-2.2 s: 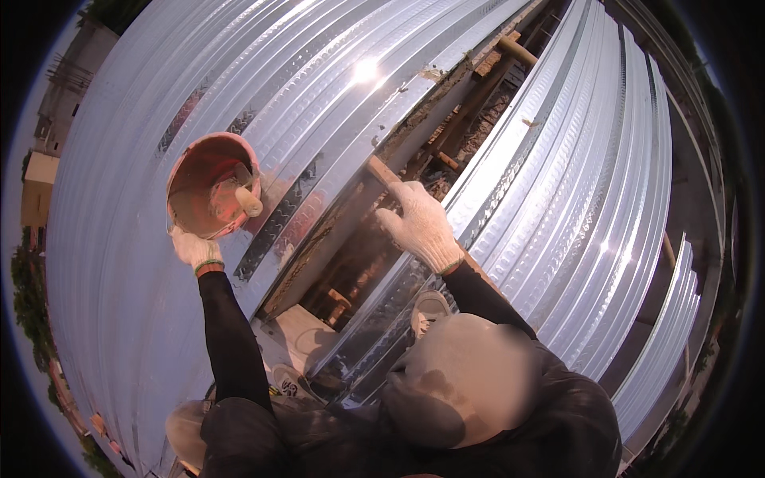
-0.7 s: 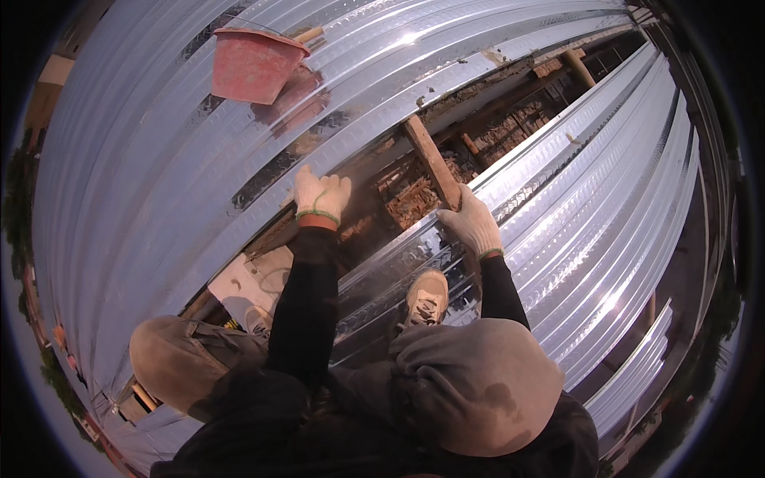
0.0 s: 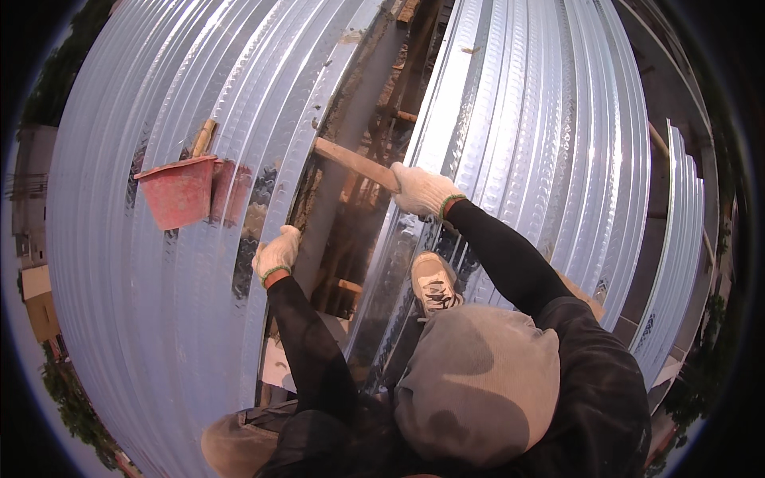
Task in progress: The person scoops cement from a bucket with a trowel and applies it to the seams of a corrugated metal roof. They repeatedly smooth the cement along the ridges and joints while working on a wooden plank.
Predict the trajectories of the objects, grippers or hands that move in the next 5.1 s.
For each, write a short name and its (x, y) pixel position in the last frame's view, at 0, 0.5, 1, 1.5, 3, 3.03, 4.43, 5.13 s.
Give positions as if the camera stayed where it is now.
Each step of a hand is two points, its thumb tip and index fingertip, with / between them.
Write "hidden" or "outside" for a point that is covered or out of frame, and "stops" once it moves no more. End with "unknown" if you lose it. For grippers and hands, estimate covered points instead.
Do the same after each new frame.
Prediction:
red plastic bucket: (178, 191) (178, 191) (178, 191) (178, 191) (182, 201) (180, 204) (174, 216) (172, 224)
long wooden plank: (460, 212) (507, 216) (550, 215) (531, 197) (523, 189) stops
wooden-handled trowel: (202, 141) (202, 141) (202, 141) (202, 141) (213, 177) (211, 180) (316, 79) (374, 138)
left hand: (264, 249)/(273, 241) (264, 238)/(270, 236) (260, 235)/(269, 228) (179, 254)/(192, 244) (186, 238)/(159, 232) (187, 237)/(160, 230) (197, 247)/(189, 245) (191, 267)/(191, 268)
right hand: (405, 191)/(405, 180) (475, 218)/(478, 201) (550, 236)/(555, 204) (536, 232)/(545, 208) (207, 161)/(206, 156) (207, 159)/(208, 154) (300, 120)/(304, 122) (357, 159)/(363, 169)

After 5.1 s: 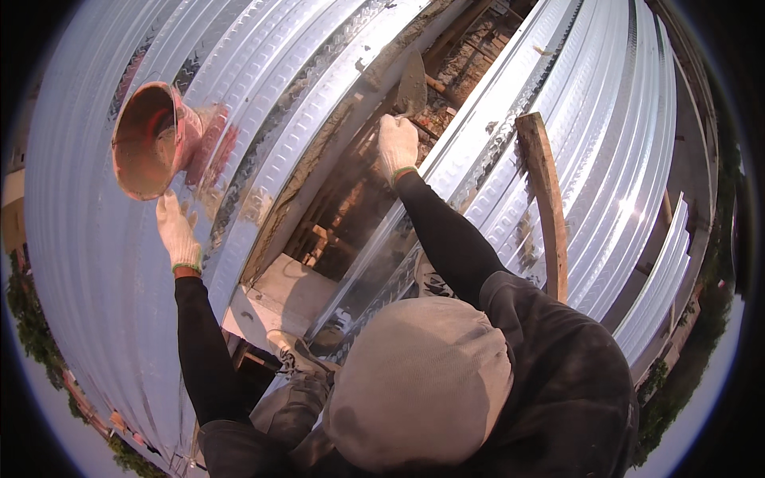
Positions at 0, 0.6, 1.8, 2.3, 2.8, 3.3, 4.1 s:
wooden-handled trowel: (409, 98) (376, 106) (303, 207) (474, 37) outside (420, 93) (286, 275)
left hand: (166, 194)/(165, 194) (144, 320)/(135, 305) (181, 291)/(172, 274) (297, 96)/(288, 57) (302, 100)/(281, 54) (313, 81)/(297, 45) (213, 407)/(195, 390)
right hand: (385, 114)/(386, 126) (352, 128)/(358, 135) (297, 203)/(281, 222) (461, 35)/(439, 40) outside (407, 107)/(402, 123) (304, 262)/(320, 255)

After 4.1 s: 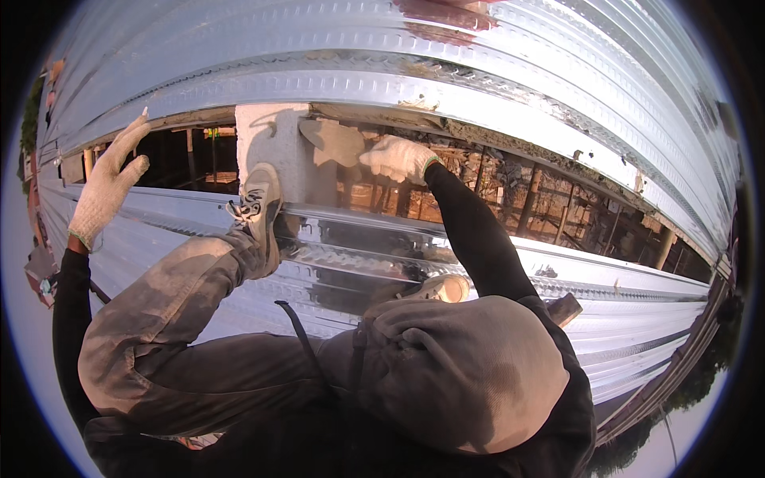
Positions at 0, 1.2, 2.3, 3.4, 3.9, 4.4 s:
wooden-handled trowel: (344, 147) (524, 172) (655, 284) (650, 225) (656, 222) (651, 235)
left hand: (147, 158)/(152, 122) (205, 125)/(218, 91) (546, 100)/(583, 77) (552, 105)/(588, 83) (558, 109)/(592, 92) (559, 109)/(592, 92)
right hand: (367, 159)/(381, 171) (538, 194)/(538, 197) (655, 251)/(649, 253) (638, 223)/(627, 225) (649, 241)/(650, 239) (641, 237)/(636, 244)

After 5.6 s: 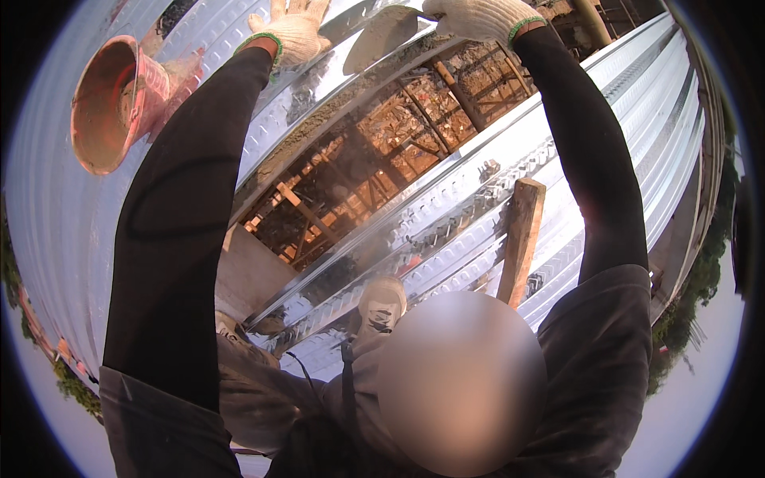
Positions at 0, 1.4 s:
wooden-handled trowel: (394, 30) (368, 49)
right hand: (450, 29)/(454, 22) (445, 53)/(453, 46)

